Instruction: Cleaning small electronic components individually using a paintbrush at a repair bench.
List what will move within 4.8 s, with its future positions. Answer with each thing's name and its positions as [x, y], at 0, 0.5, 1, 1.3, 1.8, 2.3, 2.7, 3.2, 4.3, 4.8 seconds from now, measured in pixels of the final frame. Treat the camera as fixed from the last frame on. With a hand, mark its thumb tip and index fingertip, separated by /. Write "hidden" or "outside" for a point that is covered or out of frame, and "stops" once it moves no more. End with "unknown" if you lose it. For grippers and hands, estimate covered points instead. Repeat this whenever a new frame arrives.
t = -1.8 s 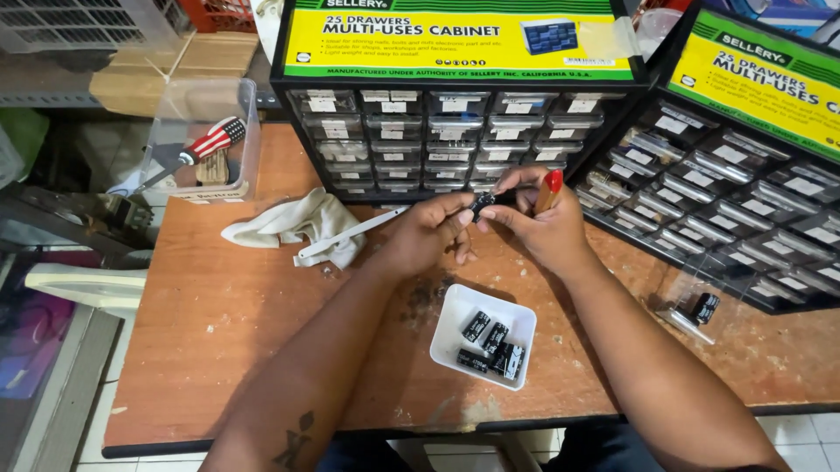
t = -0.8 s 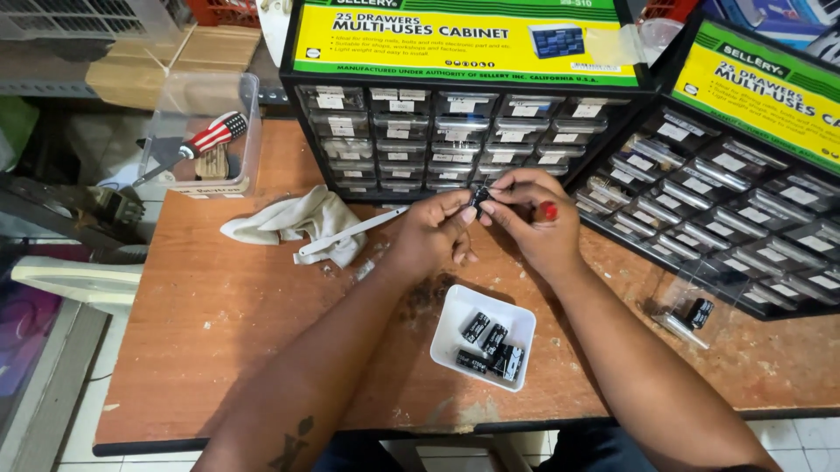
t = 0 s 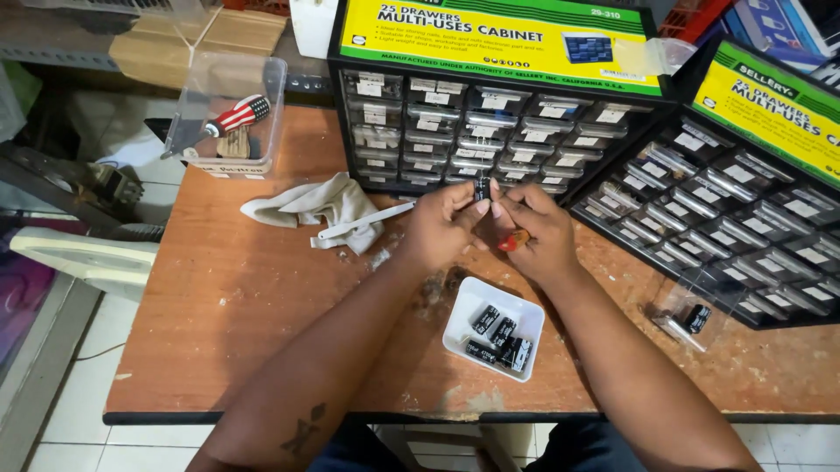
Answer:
small black cylindrical capacitor: [482, 189] [496, 191] [490, 190] [480, 177] [480, 177] [483, 181] [481, 177] [501, 191] [496, 196] [504, 199]
wooden paintbrush with red tip: [508, 244] [546, 226] [545, 220] [545, 219] [541, 222] [535, 231] [535, 225] [563, 201] [551, 208] [551, 208]
left hand: [486, 205]/[481, 185] [493, 211]/[483, 183] [486, 207]/[481, 182] [478, 191]/[471, 170] [483, 195]/[472, 174] [489, 201]/[477, 178] [482, 192]/[468, 171] [495, 203]/[497, 182] [493, 209]/[497, 187] [498, 213]/[498, 196]
right hand: [494, 208]/[488, 201] [505, 208]/[527, 166] [509, 200]/[524, 166] [503, 196]/[511, 174] [492, 209]/[497, 198] [488, 212]/[487, 201] [490, 214]/[492, 196] [530, 192]/[524, 176] [516, 205]/[510, 190] [505, 206]/[508, 192]

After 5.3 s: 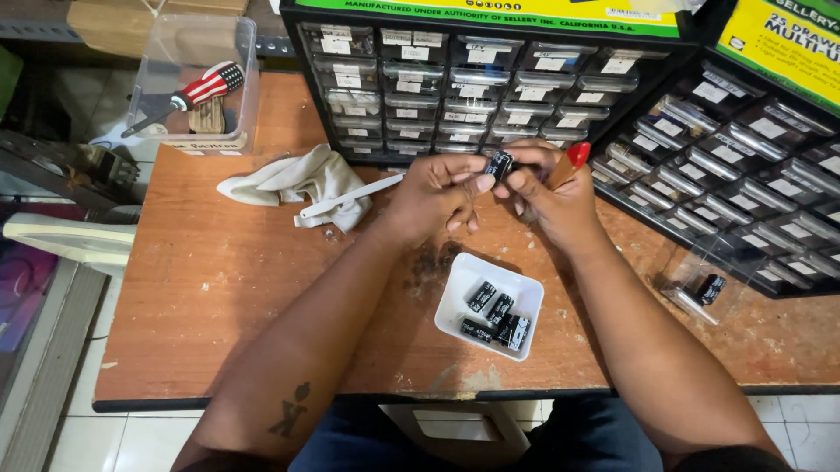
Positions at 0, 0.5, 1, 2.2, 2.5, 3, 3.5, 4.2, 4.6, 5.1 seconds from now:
small black cylindrical capacitor: [499, 167] [500, 169] [498, 171] [492, 157] [496, 162] [494, 159] [495, 158] [485, 155] [487, 164] [493, 181]
wooden paintbrush with red tip: [559, 176] [563, 176] [560, 177] [545, 179] [553, 177] [555, 183] [545, 205] [555, 193] [553, 177] [555, 176]
left hand: [490, 179]/[493, 160] [493, 180]/[499, 163] [496, 193]/[491, 166] [484, 174]/[485, 152] [494, 178]/[494, 161] [497, 179]/[494, 157] [498, 177]/[495, 160] [485, 175]/[482, 156] [492, 183]/[478, 153] [508, 200]/[501, 165]
right hand: [511, 173]/[510, 156] [509, 175]/[507, 158] [510, 167]/[510, 158] [489, 173]/[498, 138] [493, 172]/[503, 146] [492, 172]/[508, 142] [508, 161]/[501, 164] [503, 168]/[504, 157] [499, 167]/[507, 164] [497, 187]/[515, 176]

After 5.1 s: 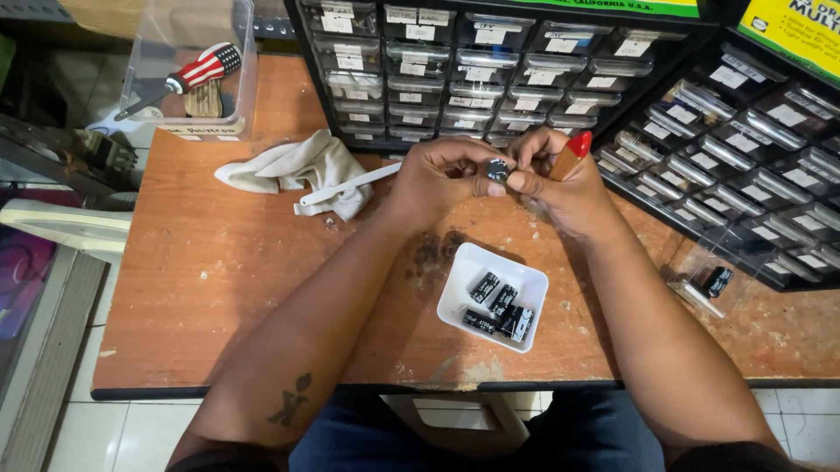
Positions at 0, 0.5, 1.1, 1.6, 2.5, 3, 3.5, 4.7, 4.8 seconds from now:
small black cylindrical capacitor: [497, 170] [488, 141] [490, 141] [492, 137] [484, 131] [488, 134] [487, 136] [502, 153] [496, 159]
wooden paintbrush with red tip: [562, 165] [607, 168] [588, 191] [615, 176] [582, 180] [600, 178] [612, 166] [627, 168] [602, 177]
left hand: [513, 190]/[506, 153] [483, 159]/[487, 137] [483, 162]/[481, 137] [490, 159]/[478, 132] [484, 156]/[473, 130] [485, 160]/[474, 128] [484, 159]/[469, 125] [497, 170]/[493, 139] [496, 172]/[491, 144]
right hand: [501, 176]/[520, 165] [642, 123]/[563, 141] [593, 157]/[539, 172] [646, 145]/[585, 145] [558, 143]/[538, 172] [586, 136]/[564, 161] [625, 124]/[586, 140] [656, 138]/[596, 139] [608, 142]/[567, 148]

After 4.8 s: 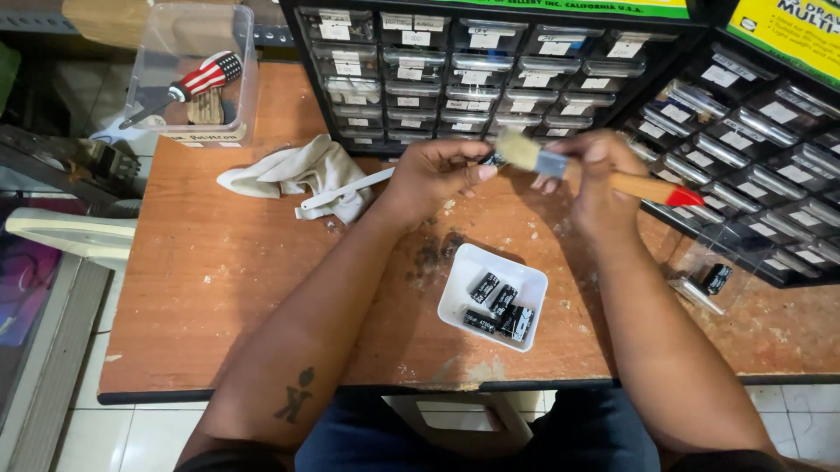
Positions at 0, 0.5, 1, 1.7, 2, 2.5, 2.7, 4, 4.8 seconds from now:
wooden paintbrush with red tip: [597, 176] [608, 182] [631, 174] [605, 171] [595, 166] [593, 171] [590, 170] [591, 192] [577, 182]
left hand: [492, 173]/[488, 146] [482, 167]/[484, 144] [490, 170]/[493, 149] [476, 156]/[482, 142] [480, 145]/[493, 144] [486, 154]/[489, 146] [486, 154]/[488, 147] [498, 173]/[484, 154] [480, 175]/[493, 133]
right hand: [601, 142]/[562, 148] [605, 145]/[561, 174] [639, 135]/[582, 159] [627, 138]/[568, 167] [617, 144]/[565, 140] [601, 145]/[556, 145] [594, 143]/[547, 149] [599, 165]/[557, 161] [562, 141]/[533, 160]

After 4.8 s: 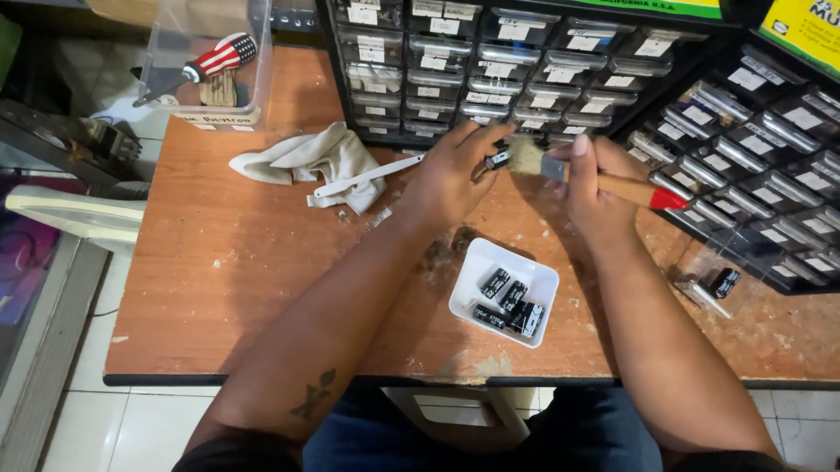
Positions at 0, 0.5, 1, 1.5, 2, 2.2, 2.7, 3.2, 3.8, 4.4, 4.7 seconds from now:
small black cylindrical capacitor: [497, 159] [488, 168] [499, 159] [509, 153] [506, 155] [504, 159] [509, 139] [508, 144] [502, 143] [505, 146] [511, 147]
wooden paintbrush with red tip: [595, 180] [579, 192] [585, 181] [607, 186] [584, 200] [588, 202] [625, 192] [630, 181] [602, 188] [630, 177] [621, 165]
left hand: [496, 170]/[513, 127] [488, 175]/[514, 120] [495, 169]/[511, 121] [507, 168]/[503, 149] [505, 145]/[501, 153] [507, 148]/[502, 156] [497, 137]/[501, 140] [503, 147]/[500, 140] [499, 153]/[491, 142] [503, 161]/[494, 140] [506, 168]/[495, 141]
right hand: [582, 137]/[550, 156] [554, 153]/[544, 185] [559, 146]/[560, 174] [588, 141]/[565, 162] [563, 166]/[556, 190] [559, 162]/[549, 194] [647, 155]/[592, 164] [655, 146]/[590, 156] [600, 147]/[557, 167] [654, 139]/[585, 149] [629, 122]/[592, 142]

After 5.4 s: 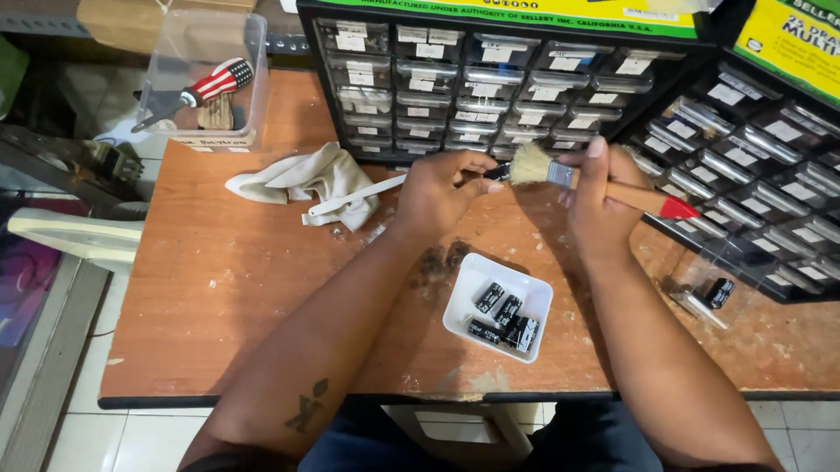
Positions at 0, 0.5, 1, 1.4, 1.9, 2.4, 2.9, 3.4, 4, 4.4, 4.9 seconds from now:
small black cylindrical capacitor: [497, 172] [500, 174] [499, 173] [495, 172] [499, 173] [497, 162] [497, 163] [497, 162] [489, 163] [489, 154] [491, 164]
wooden paintbrush with red tip: [602, 186] [610, 187] [609, 189] [595, 189] [605, 198] [599, 196] [591, 197] [586, 196] [581, 205] [594, 200] [589, 198]
left hand: [496, 186]/[491, 168] [494, 187]/[491, 165] [493, 182]/[492, 163] [481, 178]/[491, 159] [488, 174]/[493, 155] [488, 170]/[486, 150] [493, 171]/[490, 150] [494, 173]/[488, 158] [489, 171]/[488, 157] [490, 169]/[476, 152] [497, 178]/[490, 166]
right hand: [595, 142]/[558, 162] [605, 140]/[570, 163] [602, 142]/[566, 166] [584, 145]/[556, 174] [596, 155]/[560, 176] [587, 152]/[554, 173] [581, 154]/[547, 174] [577, 154]/[543, 174] [568, 166]/[539, 185] [585, 160]/[553, 177] [574, 157]/[545, 174]

